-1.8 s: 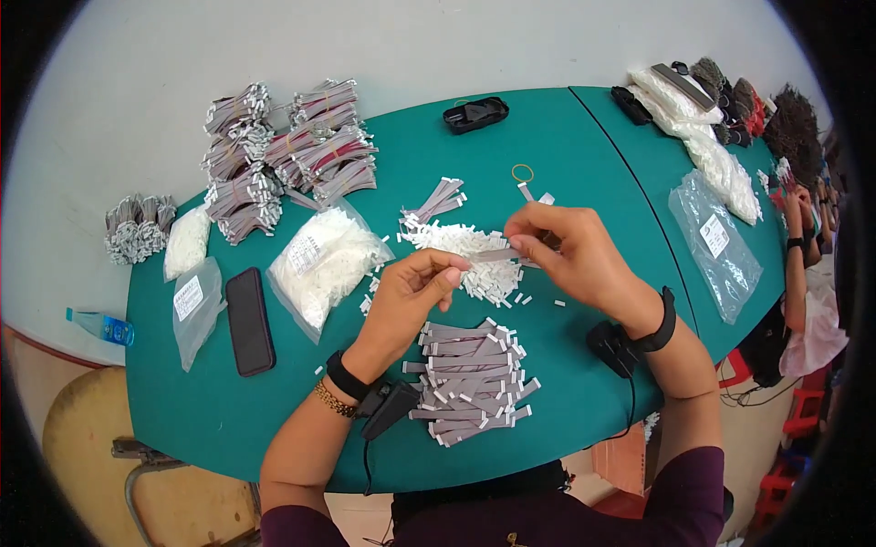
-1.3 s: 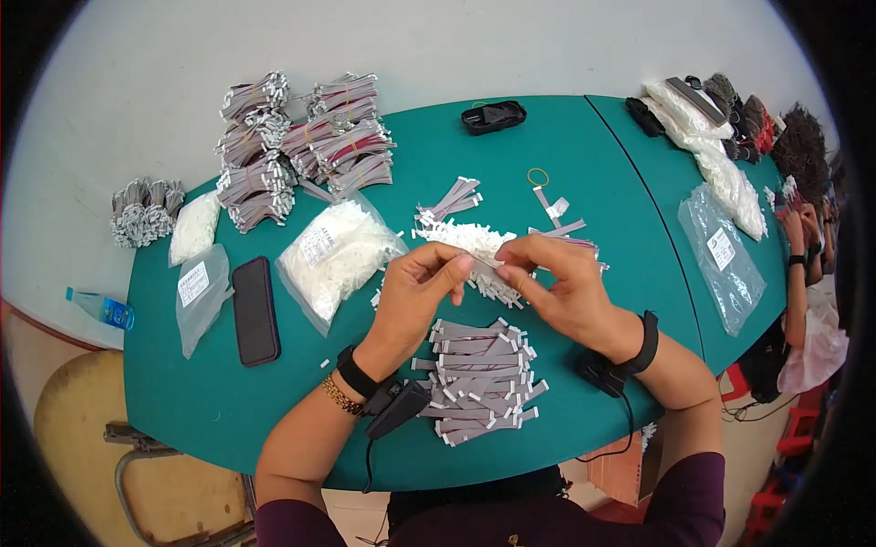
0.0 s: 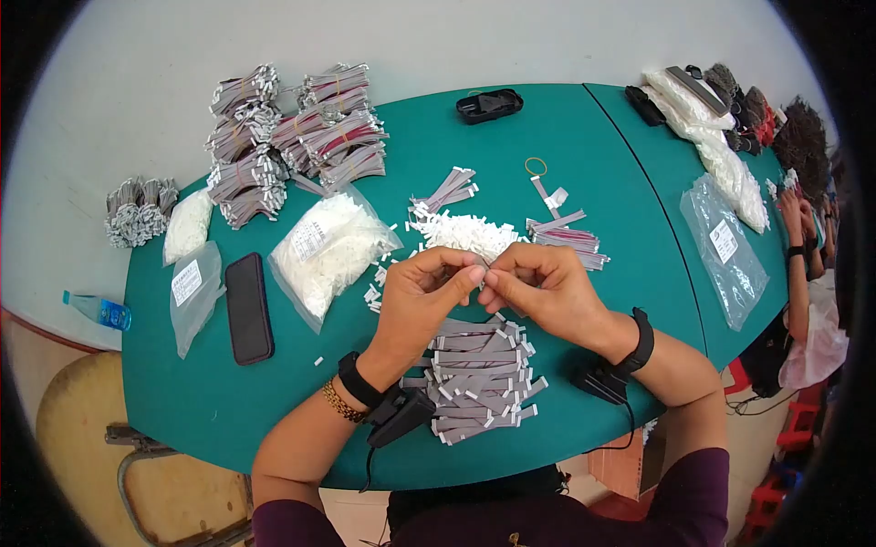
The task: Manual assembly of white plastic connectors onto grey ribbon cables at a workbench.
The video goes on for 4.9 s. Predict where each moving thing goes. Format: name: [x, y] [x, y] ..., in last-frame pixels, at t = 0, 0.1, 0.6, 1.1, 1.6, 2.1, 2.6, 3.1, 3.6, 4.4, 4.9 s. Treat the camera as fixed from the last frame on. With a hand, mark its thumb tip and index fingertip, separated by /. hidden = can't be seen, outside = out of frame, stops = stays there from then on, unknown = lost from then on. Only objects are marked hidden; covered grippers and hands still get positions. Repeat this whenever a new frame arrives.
grey ribbon cable: [487, 272] [487, 272] [485, 274] [501, 303] [506, 295] [500, 296] [502, 300] [503, 301] [505, 303] [505, 304] [487, 273]

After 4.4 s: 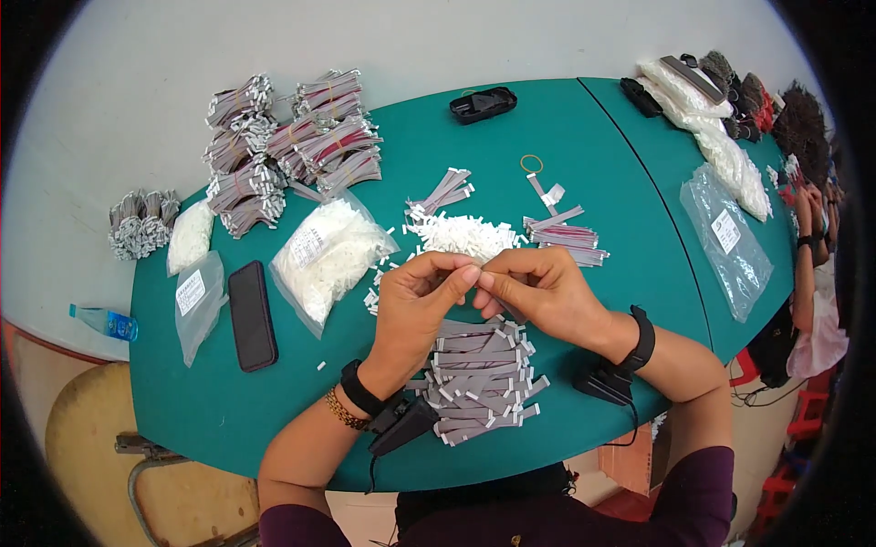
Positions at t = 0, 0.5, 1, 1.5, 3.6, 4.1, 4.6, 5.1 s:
grey ribbon cable: [504, 304] [484, 273] [487, 265] [487, 258] [492, 262] stops
right hand: [486, 279]/[478, 292] [486, 279]/[479, 289] [486, 277]/[482, 289] [493, 264]/[490, 277] [488, 281]/[484, 291] stops

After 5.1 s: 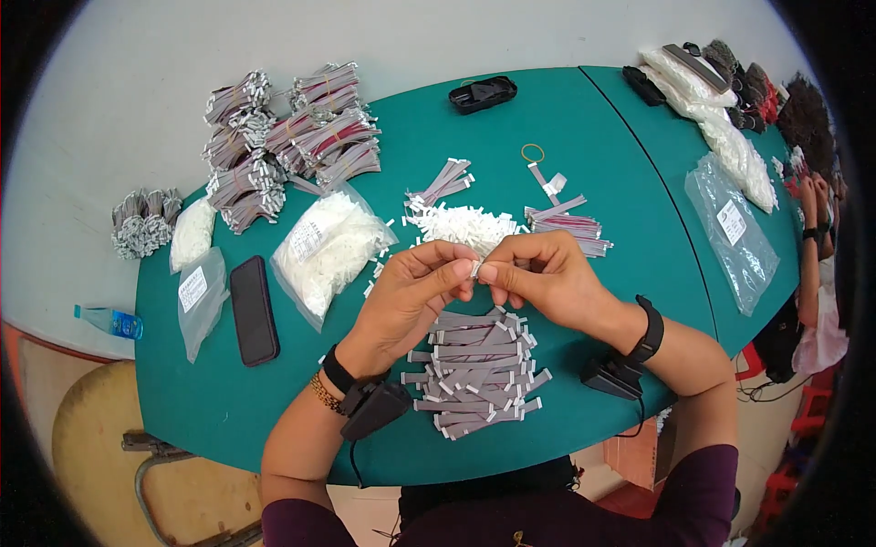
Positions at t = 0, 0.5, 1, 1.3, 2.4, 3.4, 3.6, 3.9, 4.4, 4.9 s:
grey ribbon cable: [491, 256] [490, 256] [491, 256] [491, 259] [481, 274] [461, 248] [457, 243] [451, 236] [487, 230] [493, 236]
left hand: [463, 267]/[475, 258] [463, 266]/[475, 257] [468, 270]/[474, 261] [469, 273]/[475, 261] [471, 262]/[466, 285] [472, 253]/[469, 280] [474, 250]/[470, 275] [403, 207]/[409, 235] [438, 209]/[446, 240] [440, 209]/[449, 241]
right hand: [485, 273]/[483, 284] [486, 274]/[485, 288] [485, 275]/[489, 291] [486, 278]/[490, 294] [480, 283]/[485, 304] [479, 273]/[486, 297] [474, 282]/[479, 303] [477, 360]/[467, 352] [460, 460]/[417, 441] [463, 453]/[421, 436]

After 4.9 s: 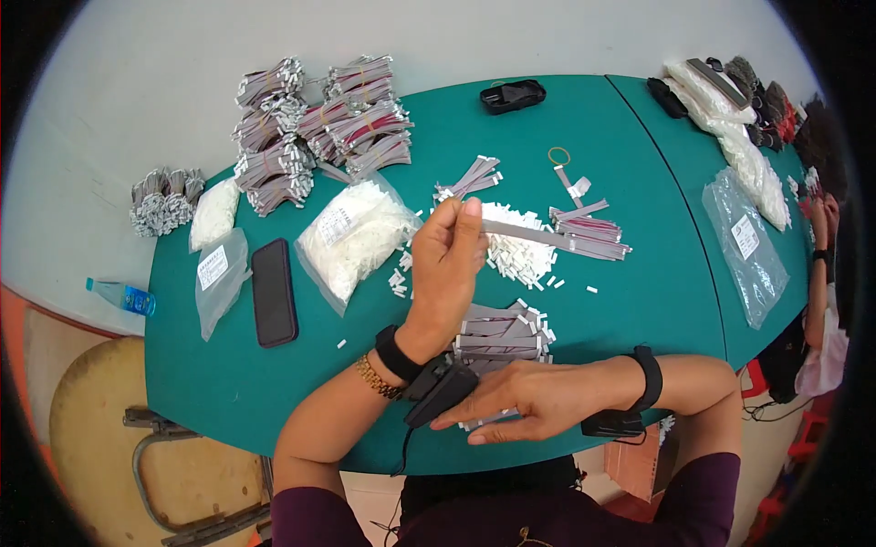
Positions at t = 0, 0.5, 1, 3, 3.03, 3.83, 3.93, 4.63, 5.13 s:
grey ribbon cable: [520, 232] [473, 232] [501, 209] [503, 254] stops
left hand: [471, 204]/[478, 235] [424, 214]/[432, 243] [473, 239]/[473, 248] [493, 259]/[499, 257] [493, 259]/[499, 257] [495, 262]/[498, 256] stops
right hand: [479, 443]/[438, 424] [513, 264]/[500, 272] [530, 244]/[506, 250] [517, 261]/[504, 277] [517, 262]/[503, 277] [515, 265]/[507, 282] stops

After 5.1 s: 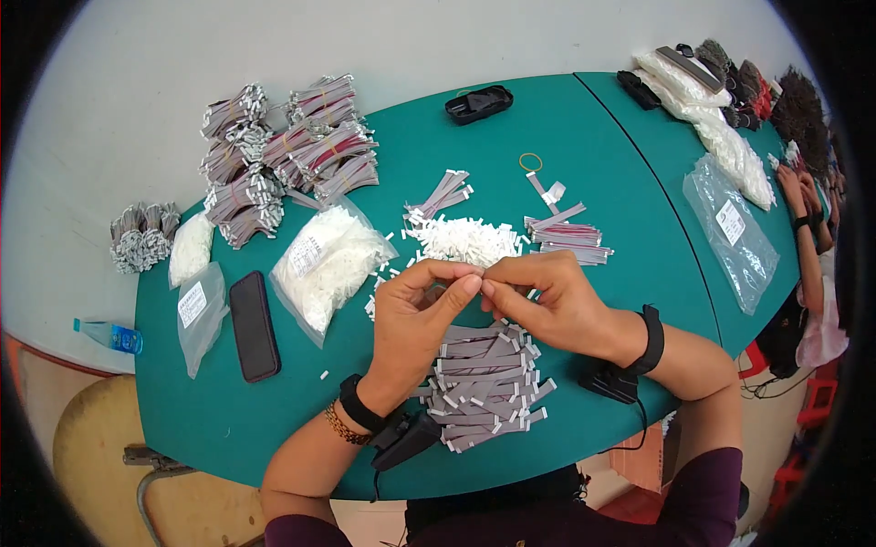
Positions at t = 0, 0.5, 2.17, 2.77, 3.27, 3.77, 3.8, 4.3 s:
left hand: [475, 283]/[474, 273] [466, 278]/[475, 271] [422, 281]/[425, 269] [454, 280]/[447, 276] [461, 279]/[469, 269] stops
right hand: [492, 288]/[487, 299] [490, 280]/[482, 290] [491, 270]/[481, 278] [494, 267]/[487, 274] [496, 280]/[488, 286] [493, 286]/[486, 292] [493, 287]/[486, 293] [491, 293]/[484, 299]

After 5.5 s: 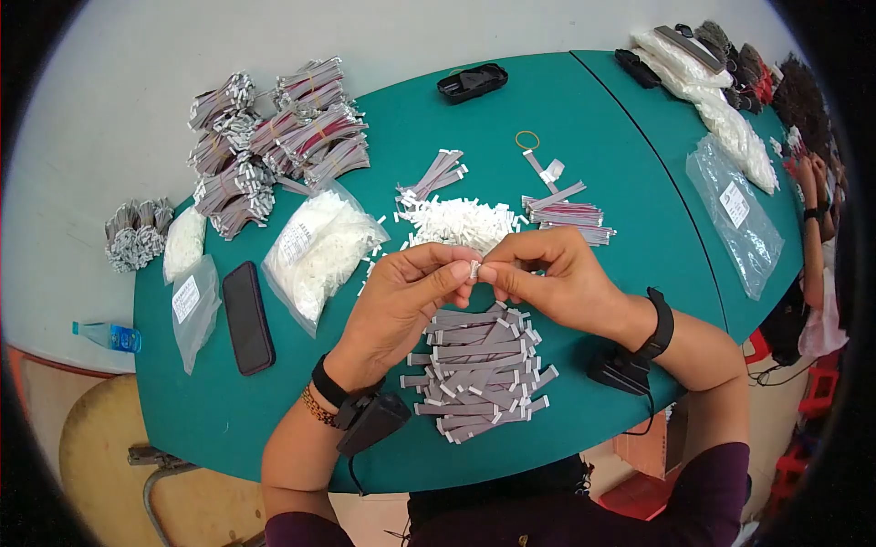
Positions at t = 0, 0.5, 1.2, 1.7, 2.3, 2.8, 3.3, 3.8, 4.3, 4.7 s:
grey ribbon cable: [487, 260] [488, 261] [491, 261] [489, 261] [487, 261] [486, 254] [483, 271] [480, 280] [482, 275] hidden
left hand: [461, 268]/[477, 257] [468, 273]/[479, 260] [472, 276]/[478, 262] [473, 273]/[479, 260] [469, 272]/[474, 258] [462, 255]/[471, 259] [468, 260]/[465, 286] [475, 272]/[464, 300] stops
right hand: [487, 276]/[483, 283] [486, 277]/[491, 290] [489, 278]/[494, 290] [485, 276]/[492, 290] [483, 279]/[487, 289] [484, 268]/[487, 282] [484, 279]/[487, 301] [480, 292]/[484, 315] [480, 285]/[485, 309] [479, 284]/[486, 310]

